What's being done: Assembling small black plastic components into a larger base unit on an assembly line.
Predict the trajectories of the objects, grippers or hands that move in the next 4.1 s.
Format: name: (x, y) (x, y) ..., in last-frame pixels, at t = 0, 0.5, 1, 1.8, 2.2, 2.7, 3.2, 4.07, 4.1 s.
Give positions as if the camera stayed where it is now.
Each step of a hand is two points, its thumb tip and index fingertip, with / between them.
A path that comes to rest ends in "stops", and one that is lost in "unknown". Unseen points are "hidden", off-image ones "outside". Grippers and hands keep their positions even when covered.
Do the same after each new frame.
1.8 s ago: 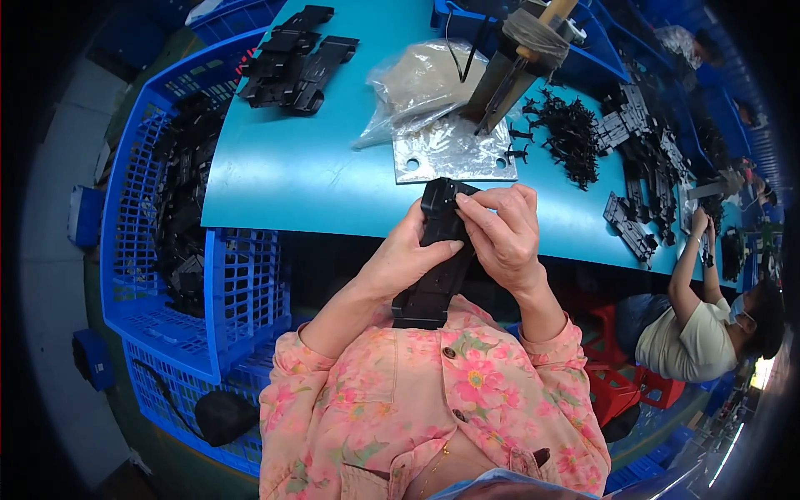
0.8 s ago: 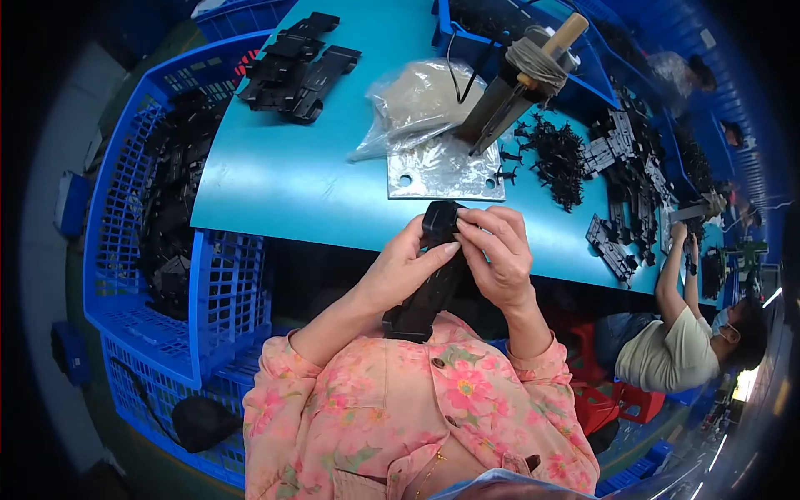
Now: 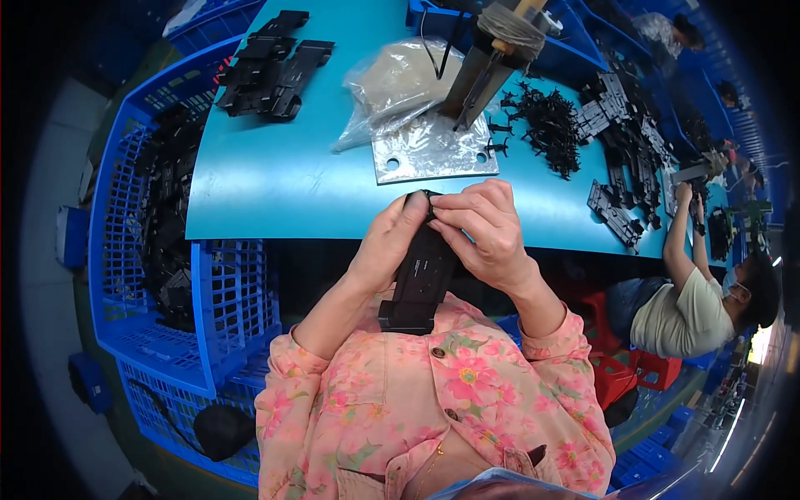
black plastic toy car chassis: (424, 265) (414, 260) (413, 261) (412, 262) (410, 263) (405, 258) (399, 252) (438, 234) (439, 232)
small black plastic axle piece: (429, 206) (448, 211) (437, 210) (445, 214) (445, 214) (446, 214) (429, 195) hidden hidden
right hand: (445, 226)/(446, 215) (461, 225)/(457, 209) (447, 225)/(445, 207) (458, 226)/(457, 216) (459, 225)/(460, 215) (462, 229)/(460, 219) (444, 214)/(438, 200) (469, 183)/(446, 178) (472, 182)/(448, 177)

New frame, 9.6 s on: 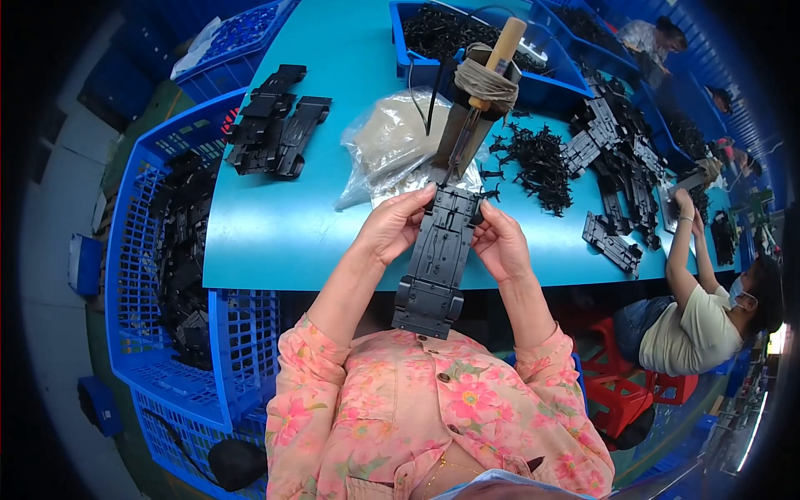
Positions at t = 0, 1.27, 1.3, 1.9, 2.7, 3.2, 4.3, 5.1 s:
black plastic toy car chassis: (440, 259) (412, 250) (412, 250) (410, 249) (411, 248) (412, 249) (416, 250) (445, 237)
left hand: (430, 187)/(440, 192) (404, 179)/(412, 184) (404, 179)/(412, 184) (399, 175)/(407, 182) (399, 178)/(409, 183) (398, 178)/(409, 185) (401, 181)/(409, 189) (438, 165)/(443, 174)
right hand: (489, 204)/(474, 205) (463, 197)/(447, 198) (462, 196)/(447, 199) (461, 194)/(451, 200) (460, 194)/(455, 204) (459, 197)/(449, 201) (459, 198)/(448, 202) (493, 182)/(484, 190)

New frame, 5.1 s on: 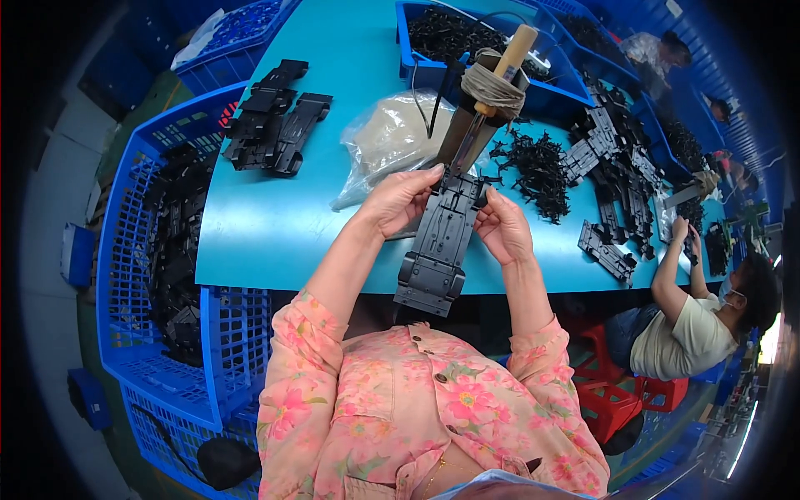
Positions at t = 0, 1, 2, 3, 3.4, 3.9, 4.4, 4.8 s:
black plastic toy car chassis: (442, 241) (442, 240) (442, 240) (430, 239) (417, 233) (412, 229) stops
left hand: (438, 169)/(442, 177) (440, 169)/(445, 178) (439, 168)/(444, 177) (429, 172)/(434, 179) (412, 164)/(420, 172) (409, 159)/(416, 166) stops
right hand: (493, 187)/(483, 196) (496, 190)/(478, 192) (496, 191)/(478, 192) (479, 192)/(471, 196) (468, 191)/(458, 190) (465, 188)/(455, 186) stops

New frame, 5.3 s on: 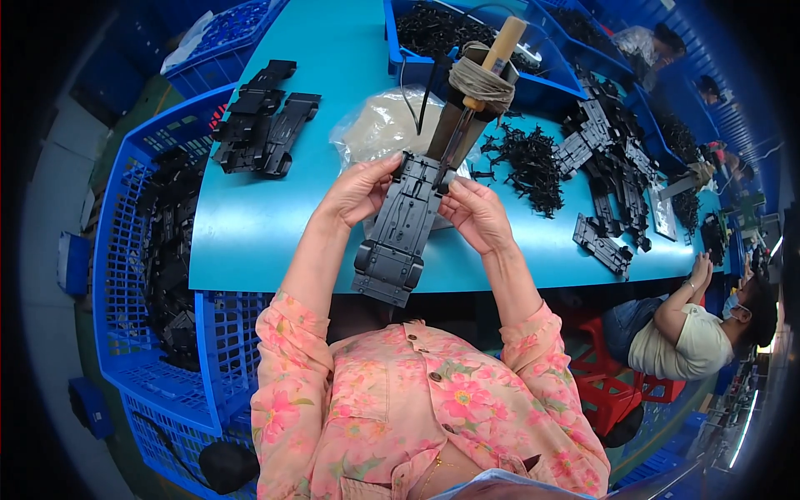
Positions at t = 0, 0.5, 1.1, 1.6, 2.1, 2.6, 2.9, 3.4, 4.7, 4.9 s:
black plastic toy car chassis: (402, 226) (405, 228) (410, 254) (573, 198) hidden hidden hidden hidden hidden hidden
black plastic toy car chassis: (262, 87) (262, 87) (262, 87) (262, 87) (262, 87) (262, 87) (263, 85) (269, 138) (230, 118) (292, 181)
black plastic toy car chassis: (238, 139) (238, 139) (238, 139) (238, 139) (238, 139) (247, 137) (239, 145) (246, 204) (254, 207) (254, 207)
left hand: (397, 154)/(408, 163) (399, 156)/(406, 163) (400, 193)/(403, 201) (412, 235)/(421, 233) (388, 218)/(397, 217) (280, 112)/(258, 92) (268, 128)/(257, 109) (269, 208)/(256, 184) (241, 172)/(216, 147) (287, 249)/(259, 205)
right hand: (456, 182)/(443, 179) (457, 184)/(442, 178) (459, 219)/(453, 215) (609, 233)/(608, 230) (563, 225)/(557, 215) (528, 240)/(528, 230) (527, 239)/(526, 228) (527, 242)/(527, 231) (529, 239)/(528, 229) (535, 242)/(534, 233)

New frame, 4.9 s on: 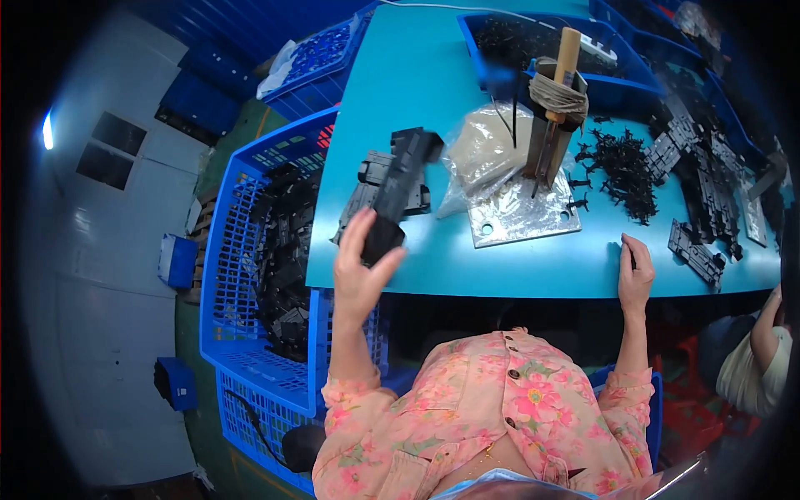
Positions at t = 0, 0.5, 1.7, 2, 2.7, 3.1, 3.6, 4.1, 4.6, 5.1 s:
black plastic toy car chassis: (400, 194) (497, 265) (509, 295) (505, 295) (499, 292) (498, 296) (500, 303) stops
small black plastic axle piece: (578, 205) (578, 205) (574, 202) (577, 209) (587, 231) (558, 245) (511, 256) stops
left hand: (398, 253)/(371, 215) (466, 324)/(460, 286) (501, 262)/(514, 258) (500, 262)/(513, 258) (501, 262)/(515, 258) (514, 267)/(521, 257) (524, 276)/(525, 258) (529, 278)/(528, 259) (530, 280)/(528, 256) (531, 282)/(522, 255)
right hand: (628, 248)/(627, 238) (522, 268)/(507, 263) (579, 207)/(576, 198) (588, 218)/(587, 206) (598, 241)/(600, 231) (572, 260)/(570, 248) (531, 266)/(524, 251) (536, 267)/(528, 254) (536, 268)/(534, 255) (531, 270)/(530, 263)

